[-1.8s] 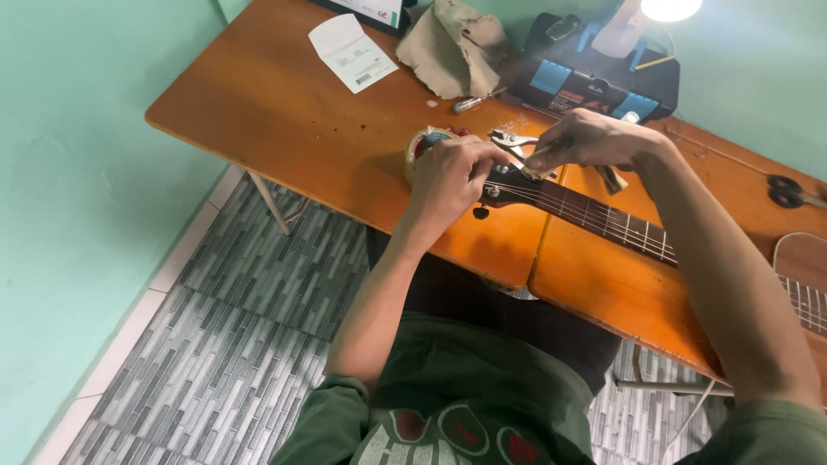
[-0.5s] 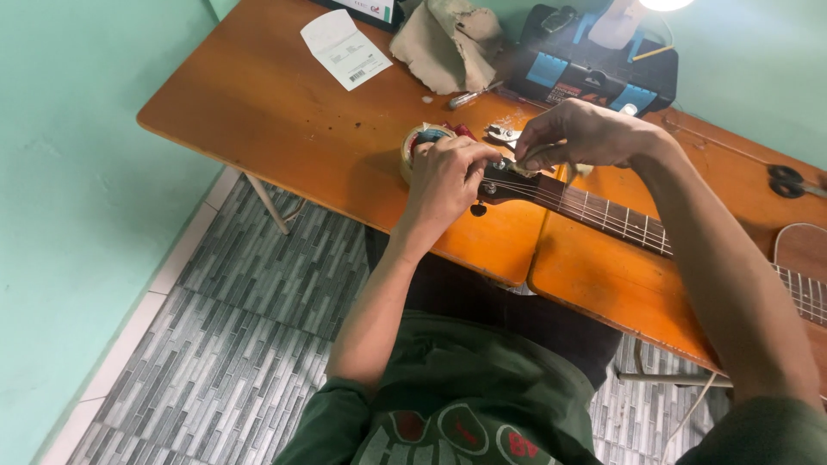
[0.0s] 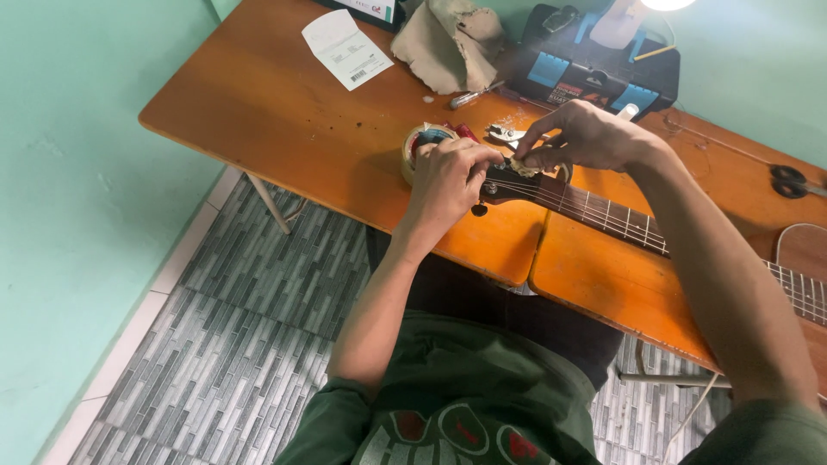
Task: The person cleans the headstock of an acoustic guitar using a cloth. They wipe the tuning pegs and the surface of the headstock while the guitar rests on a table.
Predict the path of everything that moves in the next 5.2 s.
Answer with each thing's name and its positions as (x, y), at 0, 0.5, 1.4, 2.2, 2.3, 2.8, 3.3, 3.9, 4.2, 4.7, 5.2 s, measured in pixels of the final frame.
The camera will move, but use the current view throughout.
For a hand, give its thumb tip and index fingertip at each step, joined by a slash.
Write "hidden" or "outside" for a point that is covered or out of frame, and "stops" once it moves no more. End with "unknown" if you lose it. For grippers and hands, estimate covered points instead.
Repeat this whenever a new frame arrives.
small pale yellow cloth: (525, 168) (523, 170) (523, 171) (519, 171) (518, 173) (520, 169) (520, 166) (507, 167) (505, 168) (513, 163) (525, 166)
left hand: (483, 164)/(503, 159) (483, 166)/(502, 162) (489, 167)/(506, 167) (467, 167)/(523, 160) (467, 167)/(521, 158) (501, 176)/(491, 176) (504, 177)/(496, 173) (471, 172)/(468, 170) (489, 151)/(480, 151) (478, 161)/(482, 155) (496, 179)/(501, 168)
right hand: (527, 167)/(518, 154) (523, 167)/(515, 155) (514, 167)/(509, 148) (536, 165)/(523, 161) (535, 167)/(521, 163) (532, 163)/(523, 157) (531, 165)/(528, 154) (524, 166)/(521, 154) (518, 166)/(516, 158) (537, 167)/(521, 158) (549, 163)/(539, 156)

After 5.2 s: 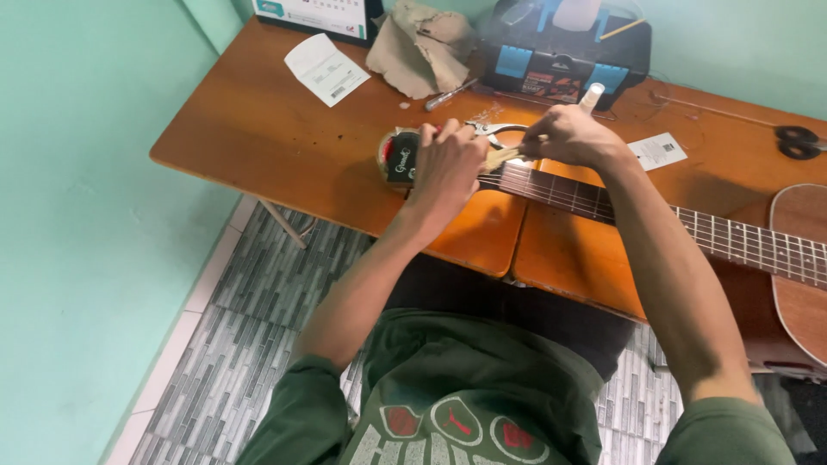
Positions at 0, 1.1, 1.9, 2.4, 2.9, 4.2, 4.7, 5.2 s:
small pale yellow cloth: (500, 158) (468, 158) (494, 156) (480, 92) (444, 138) (432, 208) (425, 217) (381, 238)
left hand: (472, 173)/(475, 162) (437, 165)/(441, 160) (466, 162)/(480, 165) (484, 116)/(494, 67) (427, 151)/(432, 149) (431, 206)/(440, 194) (446, 215)/(447, 202) (441, 192)/(444, 181)
right hand: (524, 152)/(516, 146) (510, 160)/(496, 159) (528, 155)/(521, 157) (499, 94)/(476, 103) (455, 131)/(447, 144) (443, 197)/(428, 200) (444, 212)/(433, 205) (471, 158)/(468, 147)

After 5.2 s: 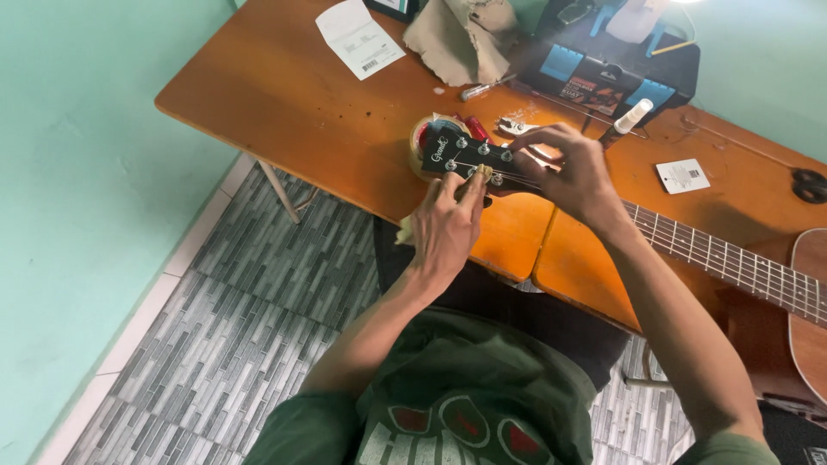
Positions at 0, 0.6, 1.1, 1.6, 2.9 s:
small pale yellow cloth: (408, 229) (398, 232) (479, 177) (400, 200) (466, 185)
left hand: (479, 189)/(483, 178) (461, 194)/(479, 177) (464, 185)/(480, 179) (474, 186)/(478, 187) (475, 200)/(469, 171)
right hand: (514, 158)/(513, 146) (498, 176)/(494, 157) (496, 180)/(492, 165) (496, 188)/(493, 167) (489, 156)/(490, 149)

